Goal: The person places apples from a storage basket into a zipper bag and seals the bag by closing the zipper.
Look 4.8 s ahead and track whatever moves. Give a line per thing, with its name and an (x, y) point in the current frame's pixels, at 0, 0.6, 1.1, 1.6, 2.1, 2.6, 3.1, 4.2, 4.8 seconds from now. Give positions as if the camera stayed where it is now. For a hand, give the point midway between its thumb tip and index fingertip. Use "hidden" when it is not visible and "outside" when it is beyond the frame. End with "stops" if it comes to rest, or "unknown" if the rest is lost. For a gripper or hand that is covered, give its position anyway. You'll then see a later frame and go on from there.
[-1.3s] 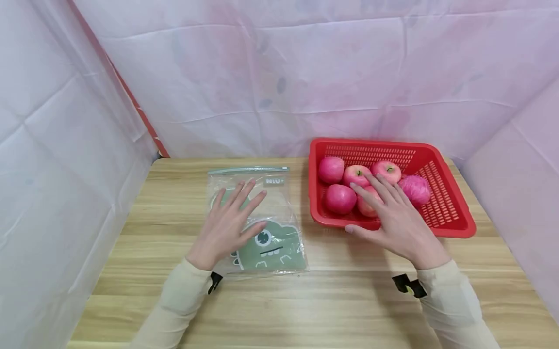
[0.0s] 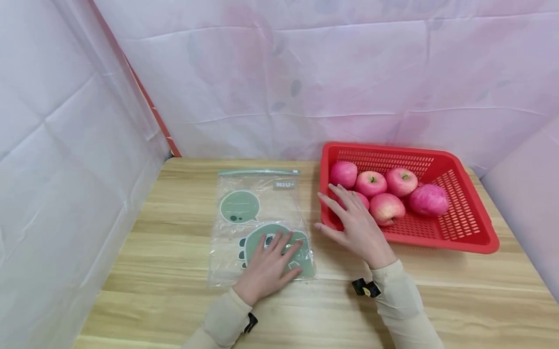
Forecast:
clear zipper bag with green dinosaur print: (261, 225) (256, 223) (253, 223) (252, 222) (250, 221) (244, 220) (241, 222) (229, 223) (229, 222)
left hand: (310, 258) (299, 276) (289, 262) (278, 272) (285, 265) (266, 278) (284, 267) (295, 248) (300, 245)
right hand: (327, 212) (324, 217) (324, 219) (324, 220) (324, 220) (325, 220) (324, 218) (321, 222) (322, 222)

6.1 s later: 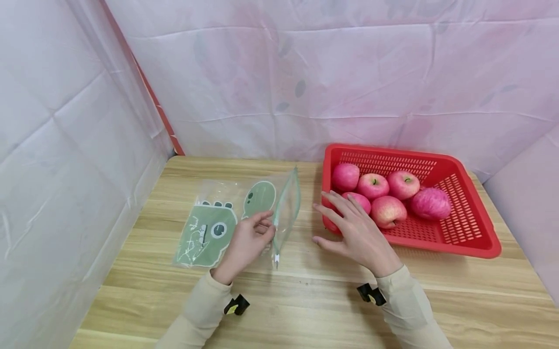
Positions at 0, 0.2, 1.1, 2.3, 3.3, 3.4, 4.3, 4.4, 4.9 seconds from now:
clear zipper bag with green dinosaur print: (238, 221) (243, 221) (251, 233) (262, 233) (270, 213) (270, 212) (270, 219) (269, 219) (273, 214)
left hand: (282, 223) (283, 228) (292, 228) (274, 217) (257, 197) (255, 197) (246, 189) (244, 188) (253, 194)
right hand: (323, 223) (322, 223) (301, 235) (318, 244) (329, 240) (331, 240) (338, 235) (338, 234) (332, 236)

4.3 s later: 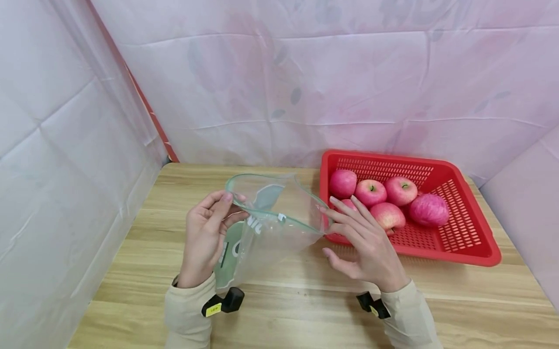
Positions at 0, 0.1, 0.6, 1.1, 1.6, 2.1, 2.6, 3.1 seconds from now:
left hand: (241, 197) (239, 196) (249, 202) (264, 204) (243, 201) (260, 207) (278, 212) (282, 215)
right hand: (336, 244) (336, 243) (330, 245) (323, 247) (333, 249) (337, 249) (331, 243) (347, 224)

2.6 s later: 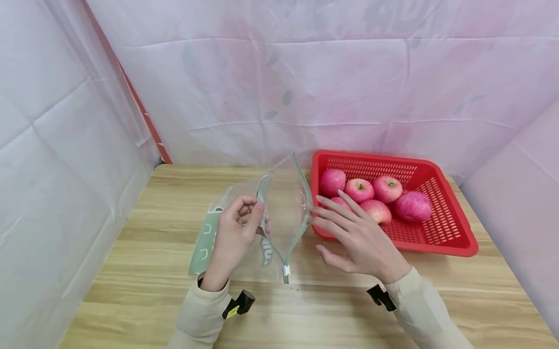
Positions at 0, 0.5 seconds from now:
right hand: (322, 235) (336, 217)

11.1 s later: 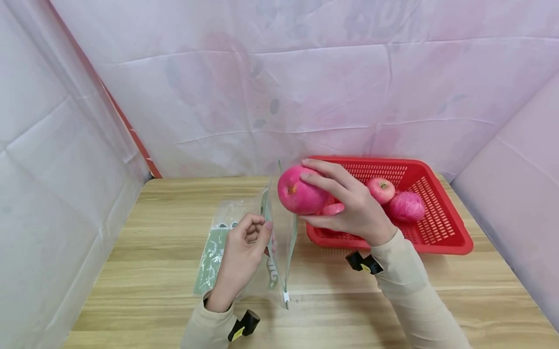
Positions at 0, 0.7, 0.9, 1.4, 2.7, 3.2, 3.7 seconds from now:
clear zipper bag with green dinosaur print: (252, 242) (258, 245) (257, 245) (258, 245) (271, 247) stops
deep pink apple: (302, 190) (303, 206) (303, 211) (302, 218) (258, 262) (254, 267) (253, 269)
right hand: (310, 195) (310, 214) (309, 219) (308, 225) (315, 217) (326, 207) (342, 195)

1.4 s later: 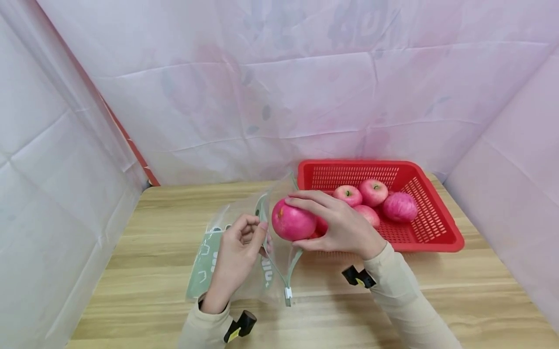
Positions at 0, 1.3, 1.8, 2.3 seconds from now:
clear zipper bag with green dinosaur print: (252, 246) (264, 247) stops
deep pink apple: (293, 219) (251, 263) (248, 268) (247, 269)
right hand: (300, 225) (305, 218) (317, 207) (332, 196)

